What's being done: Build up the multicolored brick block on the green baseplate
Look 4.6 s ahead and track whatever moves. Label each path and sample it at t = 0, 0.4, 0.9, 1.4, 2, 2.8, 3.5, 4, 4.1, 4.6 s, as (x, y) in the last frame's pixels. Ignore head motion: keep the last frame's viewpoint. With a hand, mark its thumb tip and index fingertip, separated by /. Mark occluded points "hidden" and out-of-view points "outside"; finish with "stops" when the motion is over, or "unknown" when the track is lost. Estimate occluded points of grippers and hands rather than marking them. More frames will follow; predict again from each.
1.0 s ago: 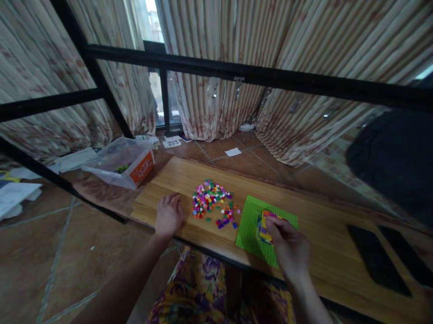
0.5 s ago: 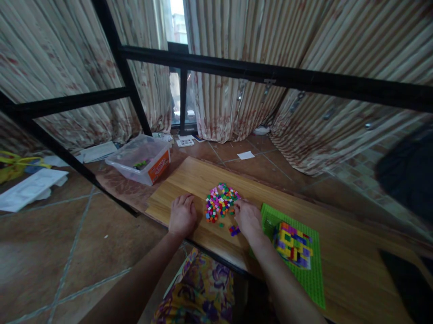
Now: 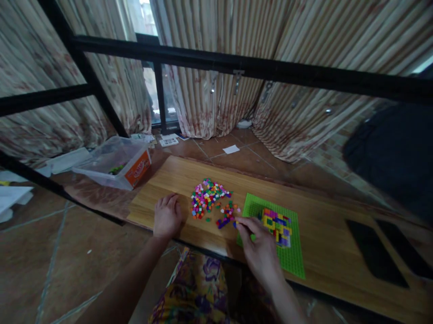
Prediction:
small lavender brick: (236, 220) (297, 242) (289, 233) (294, 235) (289, 231) (286, 232) hidden hidden hidden hidden
small blue brick: (235, 224) (235, 224) (235, 224) (235, 224) (235, 224) (235, 224) (236, 225) (242, 229) (259, 233) (276, 227)
right hand: (242, 225)/(235, 221) (299, 245)/(296, 242) (293, 238)/(289, 236) (298, 236)/(296, 234) (291, 230)/(290, 230) (310, 236)/(299, 235) (238, 227)/(236, 221) (248, 232)/(243, 229) (264, 236)/(260, 230) (282, 231)/(277, 228)

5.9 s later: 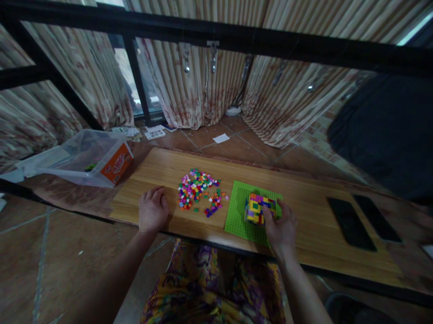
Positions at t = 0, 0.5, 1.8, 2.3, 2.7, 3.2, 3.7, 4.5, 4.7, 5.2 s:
right hand: (266, 208)/(276, 200) (265, 208)/(273, 200) (207, 213)/(206, 210) (205, 203)/(204, 198) (201, 196)/(213, 183) (210, 181)/(209, 179) (210, 185)/(208, 187) (215, 194)/(215, 192) (214, 194)/(213, 192) (205, 189)/(202, 188)

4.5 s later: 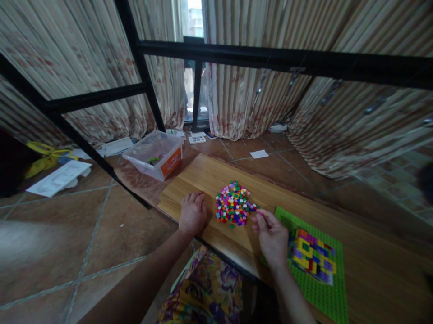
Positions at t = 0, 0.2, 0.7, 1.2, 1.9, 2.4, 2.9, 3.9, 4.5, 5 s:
small pink brick: (258, 212) (254, 211) (244, 202) hidden hidden hidden hidden hidden hidden hidden
right hand: (258, 214)/(256, 211) (255, 214)/(252, 211) (246, 205)/(241, 202) (236, 199)/(233, 201) (229, 202)/(228, 203) (244, 203)/(241, 202) (247, 209)/(244, 208) (245, 209)/(241, 204) (240, 207)/(239, 204) (238, 207)/(235, 206)

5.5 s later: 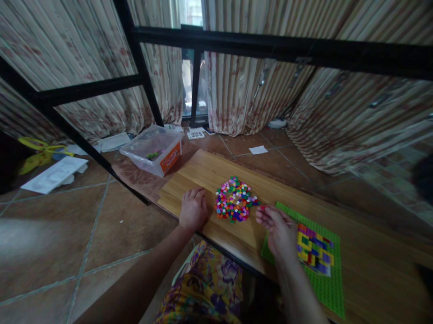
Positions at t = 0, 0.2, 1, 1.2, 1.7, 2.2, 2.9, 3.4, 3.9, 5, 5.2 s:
small red brick: (263, 208) (265, 214) (260, 215) (256, 215) (244, 202) hidden hidden hidden hidden hidden hidden
small purple brick: hidden hidden hidden hidden hidden hidden hidden (246, 197) (257, 210) (335, 261) (333, 262)
right hand: (266, 208)/(265, 209) (269, 214)/(269, 215) (261, 219)/(263, 215) (257, 217)/(258, 214) (246, 205)/(243, 202) (255, 200)/(250, 197) (253, 197)/(249, 197) (248, 199)/(244, 198) (261, 209)/(255, 206) (337, 266)/(327, 262) (332, 263)/(327, 260)

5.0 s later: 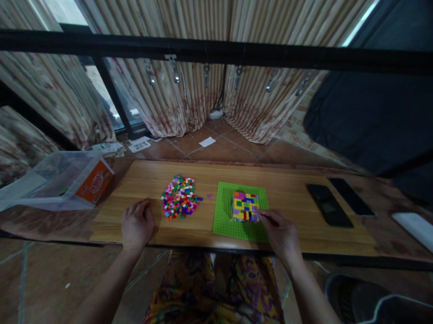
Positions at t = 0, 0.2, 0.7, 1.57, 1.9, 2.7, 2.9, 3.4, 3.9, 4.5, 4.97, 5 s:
small purple brick: (256, 212) (256, 213) (259, 213) (259, 216) (256, 218) (197, 213) stops
small dark brick: hidden hidden hidden hidden hidden hidden hidden hidden (190, 188) (195, 194) (199, 196) (200, 196)
right hand: (260, 214)/(258, 214) (257, 213)/(258, 213) (261, 212)/(262, 211) (258, 214)/(260, 212) (257, 220)/(259, 216) (198, 214)/(196, 212) (197, 205)/(195, 204) (192, 189)/(191, 191) (191, 188)/(192, 190) (196, 197)/(194, 194) (202, 200)/(199, 197) (202, 200)/(199, 198)

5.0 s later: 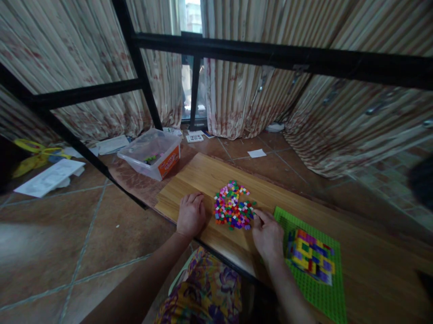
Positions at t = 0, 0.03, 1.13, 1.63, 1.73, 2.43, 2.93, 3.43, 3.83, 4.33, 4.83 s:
small dark brick: (254, 211) (254, 211) (258, 219) (339, 282) (340, 279) (332, 272) (328, 272) (330, 272) (329, 272) hidden hidden
right hand: (257, 216)/(251, 211) (257, 216)/(251, 211) (262, 225)/(255, 219) (341, 284)/(336, 281) (345, 282)/(341, 280) (332, 273)/(333, 270) (334, 275)/(335, 273) (335, 274)/(336, 273) (334, 274)/(335, 273) (343, 269)/(341, 266) (253, 202)/(247, 200)

